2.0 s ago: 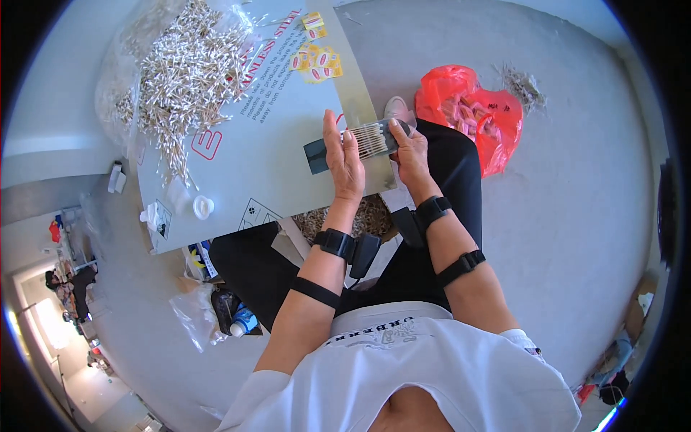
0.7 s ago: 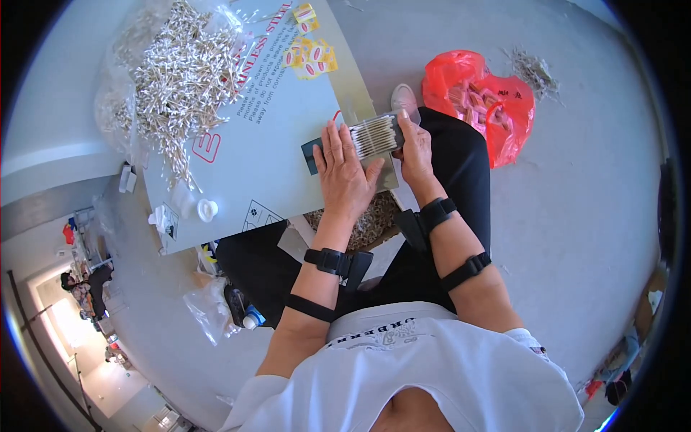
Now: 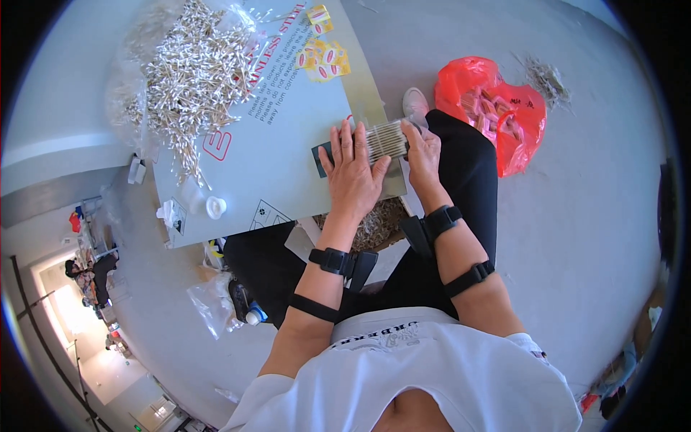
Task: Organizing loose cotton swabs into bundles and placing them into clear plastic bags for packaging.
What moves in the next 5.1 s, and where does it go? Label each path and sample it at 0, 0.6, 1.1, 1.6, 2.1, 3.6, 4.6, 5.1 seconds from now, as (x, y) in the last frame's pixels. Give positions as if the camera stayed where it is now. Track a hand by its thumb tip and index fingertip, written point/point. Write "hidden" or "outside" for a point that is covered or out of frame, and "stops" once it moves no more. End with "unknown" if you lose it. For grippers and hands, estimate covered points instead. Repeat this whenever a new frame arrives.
yellow paper label: hidden (306, 58) (294, 84) (358, 150) (382, 141) (383, 142) (389, 140) (403, 136)
left hand: (384, 156)/(356, 123) (304, 64)/(296, 53) (291, 86)/(285, 83) (354, 146)/(350, 158) (364, 141)/(362, 148) unknown
right hand: (405, 120)/(398, 129) (412, 127)/(400, 136) (398, 125)/(394, 131) (397, 123)/(394, 128) (395, 123)/(393, 128) (406, 119)/(396, 125) (405, 125)/(403, 125) (442, 115)/(450, 113)

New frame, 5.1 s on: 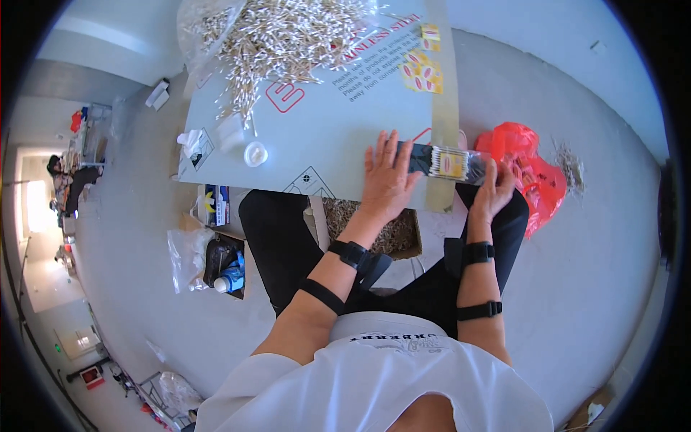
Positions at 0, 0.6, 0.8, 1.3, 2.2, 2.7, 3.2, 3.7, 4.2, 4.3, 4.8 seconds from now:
bundle of cotton swabs: hidden hidden hidden hidden hidden hidden hidden (364, 102) (362, 136) (358, 147) (353, 152)
left hand: (416, 174)/(410, 140) (320, 128)/(309, 108) (331, 142)/(322, 116) (331, 141)/(323, 117) (332, 140)/(326, 118) (315, 122)/(308, 105) (341, 168)/(339, 166) (360, 198)/(357, 196) (353, 133)/(353, 127) (347, 147)/(348, 141) (319, 112)/(312, 103)
right hand: (491, 161)/(496, 162) (335, 103)/(340, 72) (325, 78)/(330, 41) (322, 82)/(329, 64) (310, 55)/(306, 58) (334, 105)/(334, 101) (357, 168)/(354, 163) (371, 227)/(376, 228) (372, 199)/(378, 198) (374, 177)/(379, 174) (365, 154)/(364, 147)

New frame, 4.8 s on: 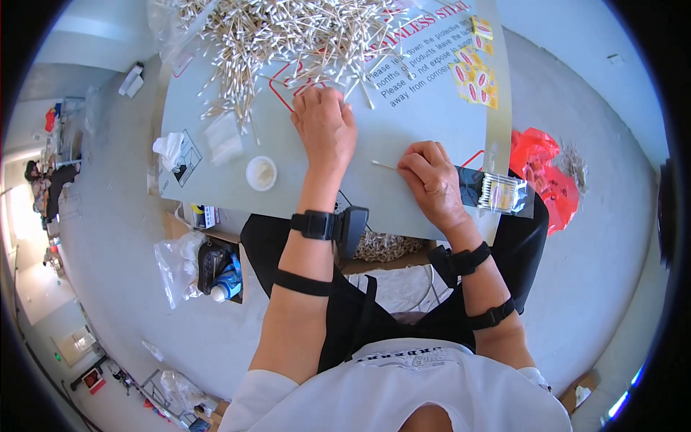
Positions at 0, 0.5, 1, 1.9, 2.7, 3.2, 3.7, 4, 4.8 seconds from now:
left hand: (345, 110)/(338, 99) (360, 92)/(368, 80) (363, 119)/(363, 116) (379, 108)/(380, 103) (372, 100)/(368, 92) (364, 106)/(360, 106) (373, 219)/(374, 212) (328, 120)/(321, 103) (342, 110)/(331, 104)
right hand: (407, 172)/(407, 165) (412, 177)/(415, 173) (410, 178)/(415, 170) (411, 179)/(417, 165) (416, 185)/(422, 168) (416, 182)/(421, 167) (414, 181)/(417, 166) stops

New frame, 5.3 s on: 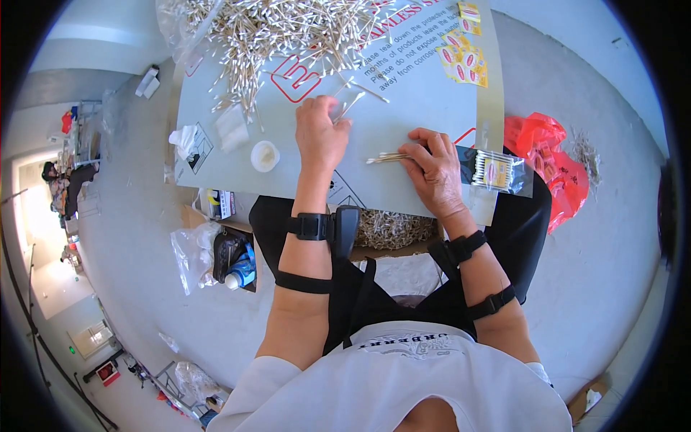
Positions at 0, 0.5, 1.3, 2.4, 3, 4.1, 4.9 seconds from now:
bundle of cotton swabs: (390, 158) (390, 157) (395, 151) (395, 151) (388, 150) (413, 150) (422, 153)
left hand: (348, 123)/(334, 106) (355, 125)/(352, 115) (373, 106)/(363, 98) (353, 100)/(347, 99) (331, 103)/(324, 103) (414, 164)/(399, 120) (403, 127)/(387, 100)
right hand: (408, 164)/(406, 152) (408, 163)/(406, 151) (409, 162)/(416, 134) (410, 161)/(417, 134) (408, 162)/(410, 137) (432, 149)/(439, 128) (446, 129)/(440, 112)

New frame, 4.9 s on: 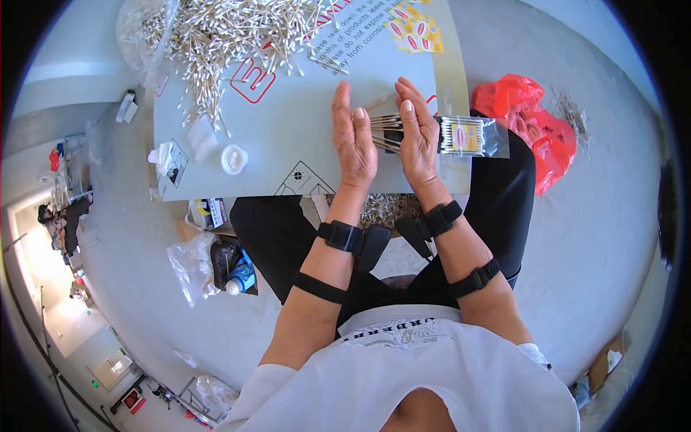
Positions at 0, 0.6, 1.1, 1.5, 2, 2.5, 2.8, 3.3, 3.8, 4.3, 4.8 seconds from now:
bundle of cotton swabs: (384, 131) (390, 130) (387, 122) (387, 125) (388, 131) (393, 132) (397, 133) (400, 131) (422, 131) (443, 131) (458, 137)
left hand: (359, 107)/(342, 85) (382, 123)/(375, 104) (411, 146)/(373, 102) (376, 119)/(370, 97) (391, 141)/(375, 102) (350, 107)/(347, 84) (385, 126)/(362, 88) unknown
right hand: (405, 101)/(398, 86) (431, 107)/(419, 89) unknown

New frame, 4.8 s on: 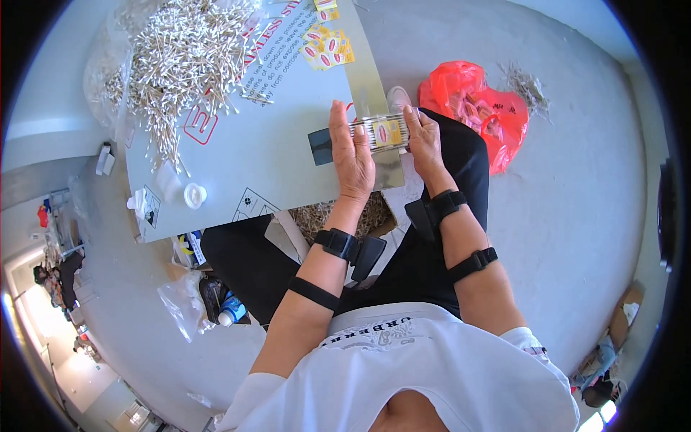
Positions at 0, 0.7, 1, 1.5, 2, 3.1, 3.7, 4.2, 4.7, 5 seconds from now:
small bunch of cotton swabs: hidden hidden hidden (231, 106) (262, 117) (264, 117) (266, 116) (266, 116) (263, 117) (271, 117)
few cotton swabs: hidden (254, 99) (254, 99) (264, 118) (277, 146) (283, 148) (285, 147) (288, 154) stops
left hand: (361, 127)/(340, 101) (276, 117)/(268, 101) (239, 108)/(216, 103) (234, 116)/(225, 118) (252, 129)/(251, 124) (247, 135)/(247, 122) (263, 155)/(261, 148) (267, 154)/(267, 148) (256, 142)/(252, 122) (251, 132)/(253, 110)
right hand: (406, 105)/(396, 120) (421, 106)/(429, 98) (296, 115)/(298, 100) (284, 115)/(285, 111) (300, 140)/(297, 137) (302, 145)/(301, 141) (310, 137)/(298, 121) (308, 147)/(306, 142) (277, 128)/(277, 115) (285, 120)/(281, 112)

